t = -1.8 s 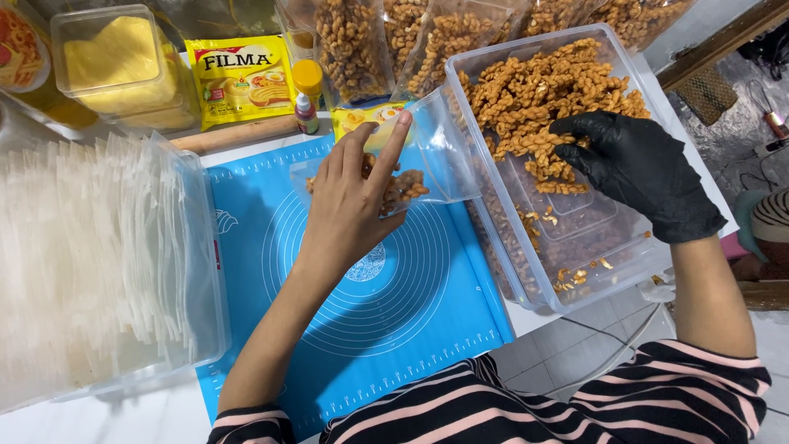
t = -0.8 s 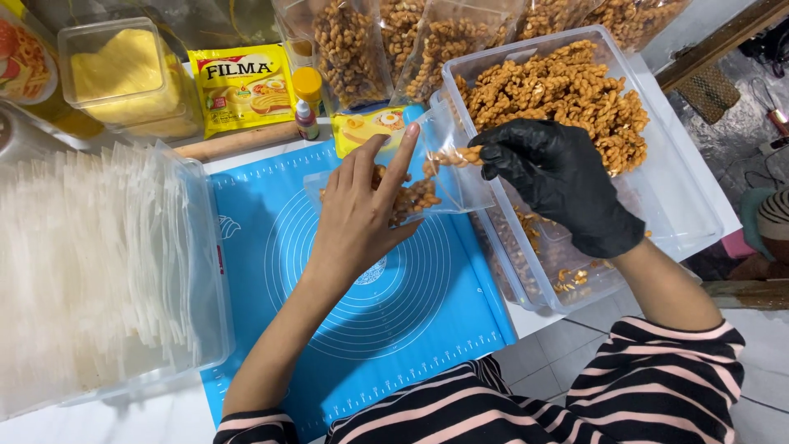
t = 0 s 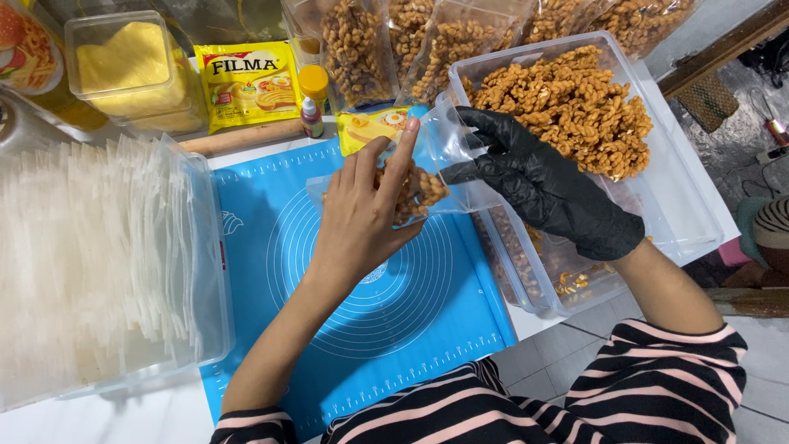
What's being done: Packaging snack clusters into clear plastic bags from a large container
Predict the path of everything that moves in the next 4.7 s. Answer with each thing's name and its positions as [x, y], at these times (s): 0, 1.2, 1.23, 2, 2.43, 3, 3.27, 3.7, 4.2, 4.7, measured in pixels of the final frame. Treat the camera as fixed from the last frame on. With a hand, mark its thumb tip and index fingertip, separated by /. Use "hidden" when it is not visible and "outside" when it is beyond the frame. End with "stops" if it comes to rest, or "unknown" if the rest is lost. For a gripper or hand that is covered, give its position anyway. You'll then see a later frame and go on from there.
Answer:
clear plastic bag of twisted snacks: [411, 185] [415, 204] [416, 204] [410, 211] [405, 206] [404, 214] [406, 213] [401, 200] [404, 201] [407, 208]
left hand: [420, 214]/[412, 129] [430, 225]/[410, 180] [432, 225]/[411, 180] [434, 206]/[421, 181] [436, 191]/[427, 178] [425, 198]/[418, 176] [431, 198]/[421, 188] [425, 185]/[418, 178] [427, 192]/[419, 185] [422, 190]/[423, 182]
right hand: [483, 167]/[459, 116] [460, 211]/[448, 192] [461, 210]/[448, 191] [444, 204]/[423, 154] [453, 196]/[436, 163] [451, 190]/[443, 159] [452, 195]/[449, 149] [443, 195]/[440, 175] [450, 207]/[442, 176] [442, 200]/[431, 171]

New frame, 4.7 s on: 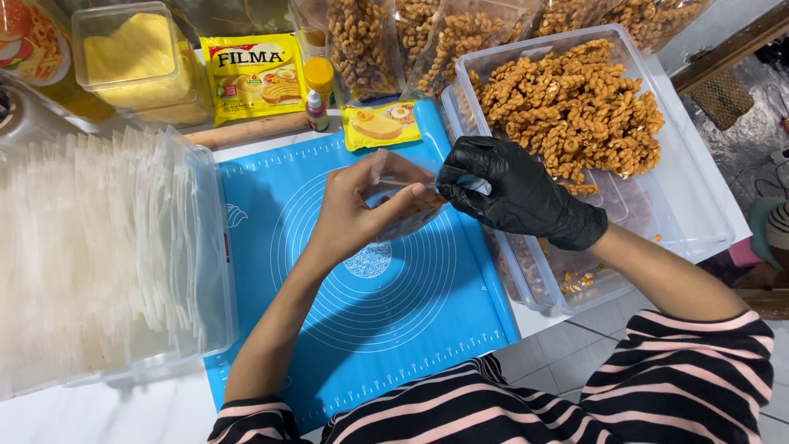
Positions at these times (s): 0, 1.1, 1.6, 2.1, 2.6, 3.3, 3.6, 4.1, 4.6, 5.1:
clear plastic bag of twisted snacks: [412, 203] [416, 197] [413, 197] [396, 183] [374, 179] [404, 93] [381, 74] [366, 67] [384, 90] [384, 90]
left hand: [428, 185]/[429, 177] [421, 180]/[430, 178] [421, 186]/[422, 183] [383, 151]/[392, 152] [364, 128]/[375, 132] [361, 134]/[349, 100] [367, 147]/[355, 109] [354, 140]/[342, 102] [353, 138]/[337, 101] [352, 148]/[331, 106]
right hand: [447, 196]/[437, 167] [447, 192]/[432, 160] [438, 193]/[424, 157] [444, 177]/[434, 141] [425, 156]/[416, 139] [457, 53]/[455, 48] [420, 23]/[413, 17] [402, 14]/outside [409, 14]/outside [414, 68]/[387, 30]

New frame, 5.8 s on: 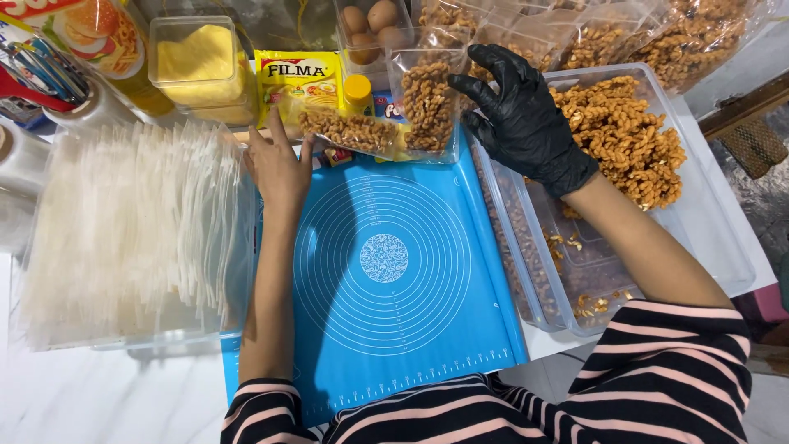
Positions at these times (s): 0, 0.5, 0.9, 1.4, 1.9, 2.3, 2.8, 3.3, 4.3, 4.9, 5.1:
clear plastic bag of twisted snacks: [343, 128] [328, 116] [397, 146] [429, 163] [445, 147] [442, 153] [445, 153] [446, 156] [442, 156] [358, 95] [353, 89]
small dark red bottle with white cap: [333, 157] [333, 157] [333, 157] [329, 248] [355, 202] [398, 191] [389, 187] [350, 116] stops
left hand: [310, 134]/[272, 108] [282, 117]/[284, 96] [368, 137]/[383, 125] [324, 258]/[333, 217] [333, 198]/[336, 194] [402, 200]/[379, 176] [397, 204]/[384, 180] [351, 113]/[350, 102] [441, 182]/[429, 136] [362, 130]/[340, 93] [358, 122]/[330, 89]
right hand: [468, 106]/[454, 75] [487, 131]/[476, 99] [430, 125]/[430, 53] [471, 140]/[451, 117] [495, 130]/[485, 103] [497, 134]/[483, 119] [490, 125]/[487, 111] [492, 130]/[483, 112] [483, 131]/[469, 117] [424, 32]/[406, 11] [429, 44]/[415, 16]

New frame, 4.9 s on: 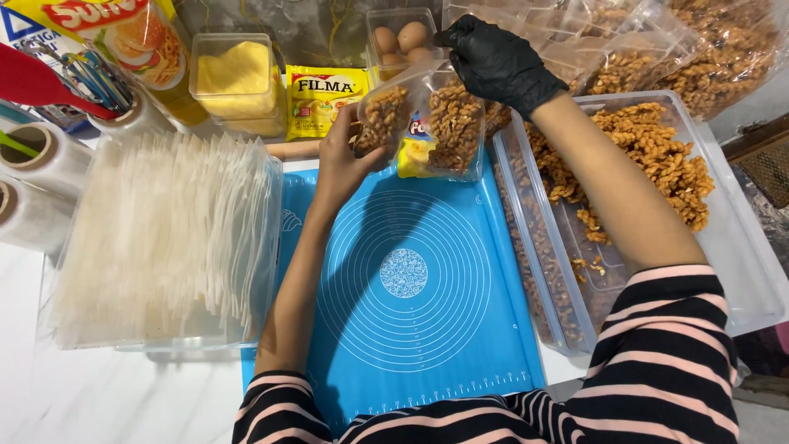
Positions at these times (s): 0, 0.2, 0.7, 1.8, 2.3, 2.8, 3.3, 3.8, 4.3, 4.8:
clear plastic bag of twisted snacks: [454, 126] [454, 126] [450, 121] [493, 131] [489, 130] [485, 130] [464, 103] [453, 97] [447, 97] [446, 101]
clear plastic bag of twisted snacks: [386, 113] [381, 108] [373, 98] [450, 80] [443, 71] [436, 71] [429, 54] stops
left hand: [390, 148]/[371, 112] [387, 140]/[361, 108] [383, 130]/[349, 95] [438, 107]/[436, 61] [432, 101]/[415, 64] [420, 97]/[401, 62] [412, 78]/[408, 73] [421, 135]/[416, 112] [421, 142]/[415, 118] [410, 120]/[398, 135]
right hand: [453, 55]/[437, 35] [456, 67]/[444, 39] [472, 68]/[463, 67] [533, 94]/[526, 98] [527, 90]/[520, 89] [524, 87]/[516, 81] [493, 54]/[492, 56] [480, 47]/[481, 48] [466, 61]/[450, 34] [513, 96]/[502, 65]

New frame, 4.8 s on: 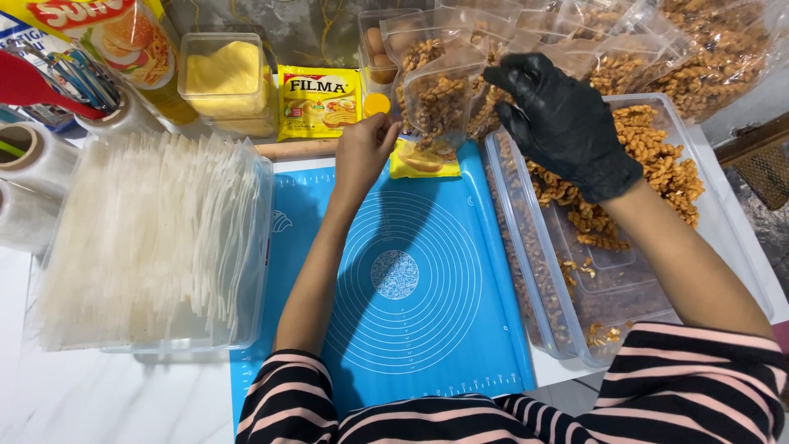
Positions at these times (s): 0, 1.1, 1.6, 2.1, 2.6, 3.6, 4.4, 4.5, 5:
empty clear plastic bag: hidden hidden [256, 220] [290, 199] [386, 273] [381, 271] [387, 267] [388, 266] [406, 223]
left hand: [401, 125]/[388, 140] [242, 230]/[234, 203] [240, 238]/[238, 225] [263, 216]/[267, 199] [376, 254]/[397, 244] [373, 243]/[393, 228] [387, 239]/[405, 224] [388, 237]/[407, 224] [433, 238]/[433, 224]
right hand: [501, 102]/[489, 72] [399, 308]/[380, 290] [403, 299]/[389, 283] [404, 292]/[392, 271] [455, 260]/[442, 233] [444, 264]/[437, 258] [446, 251]/[452, 239] [447, 251]/[452, 239] [459, 255]/[462, 241]

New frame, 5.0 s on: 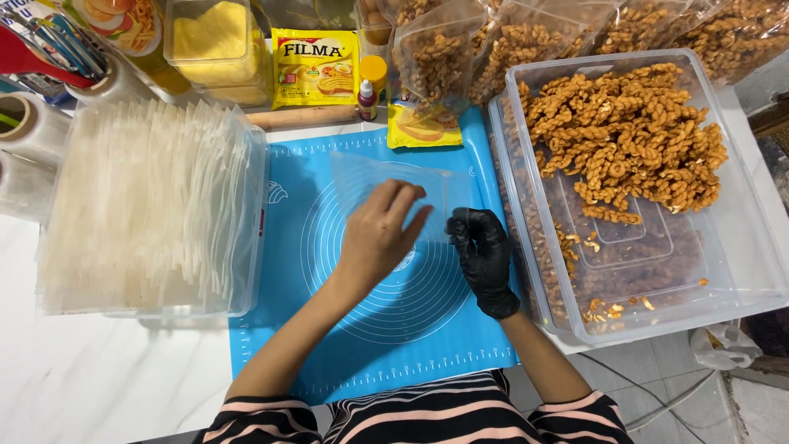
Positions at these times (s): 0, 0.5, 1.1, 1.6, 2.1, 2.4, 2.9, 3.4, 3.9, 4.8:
empty clear plastic bag: [401, 195] [418, 163] [420, 165] [410, 171] [405, 174] [396, 175] [397, 185] [399, 183] [398, 177] [378, 174]
left hand: [425, 210]/[424, 195] [446, 224]/[444, 208] [449, 230]/[447, 216] [447, 231]/[445, 218] [443, 230]/[442, 217] [441, 230]/[440, 227] [443, 244]/[445, 242] [442, 244]/[442, 238] [438, 234]/[429, 224] [421, 225]/[420, 226]
right hand: [456, 228]/[459, 213] [442, 238]/[449, 210] [451, 232]/[458, 207] [448, 231]/[453, 203] [445, 231]/[446, 209] [444, 233]/[450, 204] [450, 245]/[453, 228] [455, 239]/[460, 223] [449, 231]/[449, 213] [437, 223]/[424, 211]

